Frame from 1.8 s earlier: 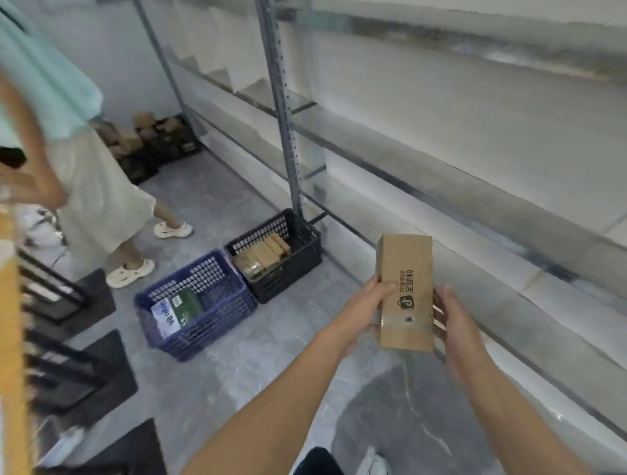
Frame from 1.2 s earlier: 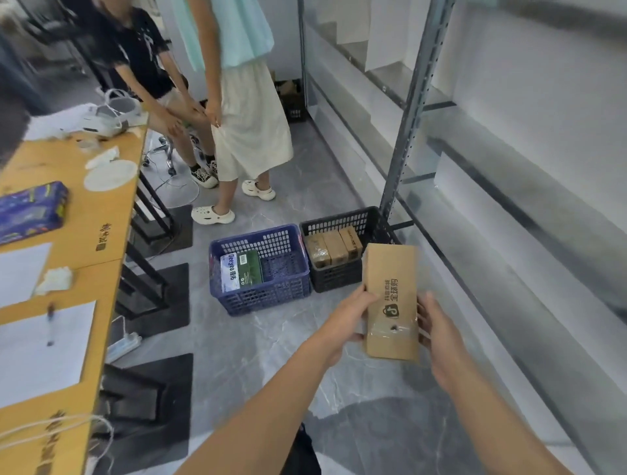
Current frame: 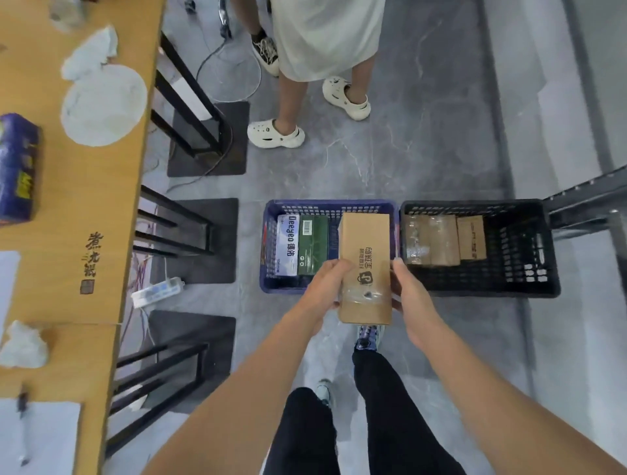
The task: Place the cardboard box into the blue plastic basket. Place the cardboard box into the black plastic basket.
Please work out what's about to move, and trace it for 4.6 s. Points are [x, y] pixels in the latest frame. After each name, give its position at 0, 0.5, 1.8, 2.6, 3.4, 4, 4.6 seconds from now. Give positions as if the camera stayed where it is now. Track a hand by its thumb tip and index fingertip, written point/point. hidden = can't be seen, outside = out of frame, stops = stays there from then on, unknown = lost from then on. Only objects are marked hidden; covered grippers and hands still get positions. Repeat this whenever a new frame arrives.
brown cardboard box with black printed logo: [365, 267] [359, 255] [342, 248] [335, 245] [335, 245] hidden hidden
left hand: [352, 264]/[352, 271] [349, 232]/[344, 242] [346, 241]/[340, 238] [380, 209]/[374, 212] outside outside outside
right hand: [395, 260]/[376, 265] [371, 231]/[360, 236] [352, 230]/[344, 236] [399, 207]/[395, 213] outside outside outside

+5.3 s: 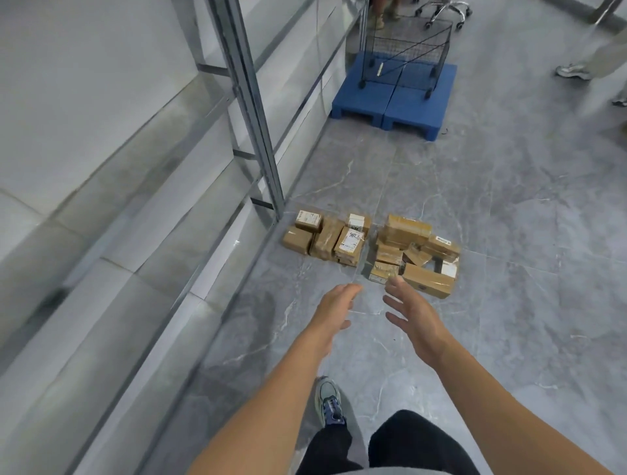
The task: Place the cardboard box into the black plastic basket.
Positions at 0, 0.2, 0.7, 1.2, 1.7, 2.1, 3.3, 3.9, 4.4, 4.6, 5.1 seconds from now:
brown cardboard box with clear tape strip: [326, 237] [326, 237] [326, 237] [326, 237] [326, 237] [330, 239] [323, 228] [321, 171] [262, 173] [221, 215] [108, 418]
left hand: [357, 285]/[359, 287] [343, 262]/[344, 267] [346, 209]/[346, 216] [329, 203]/[331, 209] [325, 216]/[325, 222] [325, 221]/[324, 226] [319, 203]/[316, 217] [317, 146]/[311, 161] [254, 162]/[260, 157] [207, 210]/[214, 200] outside/[74, 443]
right hand: [394, 276]/[388, 279] [384, 251]/[380, 257] [372, 200]/[368, 211] [346, 194]/[345, 205] [333, 214]/[333, 225] [332, 219]/[335, 227] [329, 201]/[330, 218] [331, 136]/[325, 155] [276, 135]/[267, 150] [229, 173]/[218, 197] [78, 393]/[76, 442]

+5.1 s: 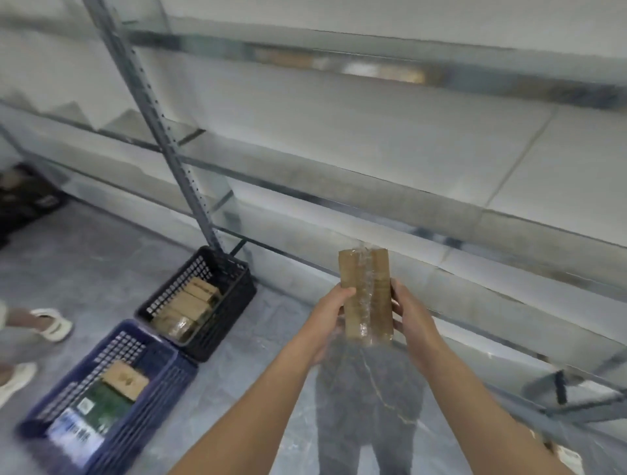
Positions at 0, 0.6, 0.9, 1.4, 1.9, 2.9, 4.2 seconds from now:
brown cardboard box with clear tape strip: [366, 295] [234, 269] [191, 282] [111, 309] [95, 318] [127, 352] [129, 355]
left hand: [352, 290]/[366, 287] [222, 267]/[232, 265] [178, 282]/[187, 279] [91, 312]/[107, 310] [72, 319]/[85, 320] [112, 350]/[121, 357] [121, 348]/[125, 355]
right hand: [396, 282]/[369, 289] [252, 248]/[236, 260] [207, 262]/[192, 277] [121, 289]/[114, 304] [92, 297]/[100, 311] [130, 343]/[128, 350] [125, 340]/[136, 344]

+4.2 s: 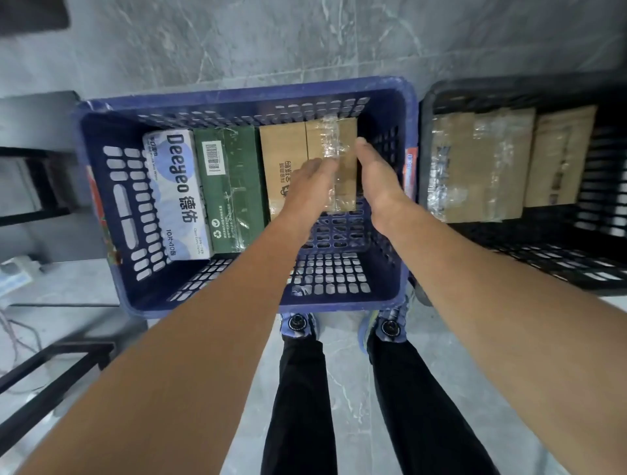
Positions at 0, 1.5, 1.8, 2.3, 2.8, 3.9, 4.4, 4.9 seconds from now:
brown cardboard box with clear tape strip: [333, 164] [342, 231] stops

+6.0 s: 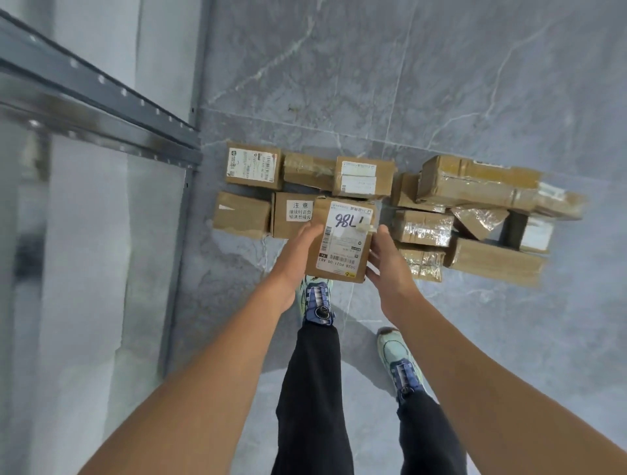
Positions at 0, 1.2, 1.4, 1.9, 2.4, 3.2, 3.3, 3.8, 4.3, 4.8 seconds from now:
cardboard box with white label marked 1786: [342, 239] hidden hidden hidden hidden outside outside outside outside outside

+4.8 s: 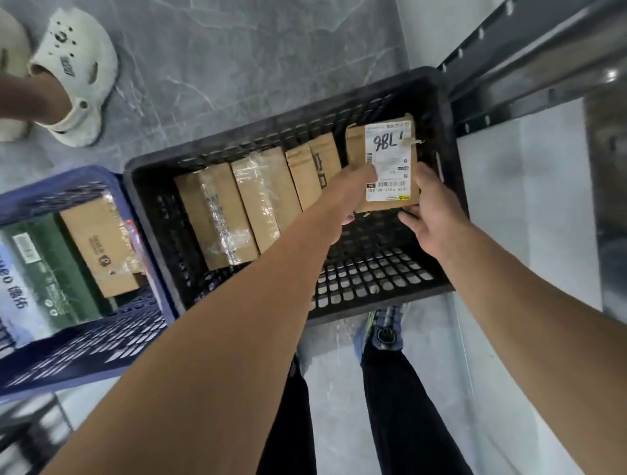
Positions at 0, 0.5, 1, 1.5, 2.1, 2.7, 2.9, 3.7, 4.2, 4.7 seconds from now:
cardboard box with white label marked 1786: [383, 165] [368, 157] [368, 156] [376, 169] [376, 169] [376, 169] [376, 169] hidden hidden hidden
left hand: [376, 174]/[373, 172] [363, 175]/[362, 176] [357, 172]/[354, 174] [385, 138]/[374, 148] unknown
right hand: [415, 169]/[411, 164] [395, 156]/[379, 160] [408, 151]/[390, 160] [488, 125]/[454, 126] unknown

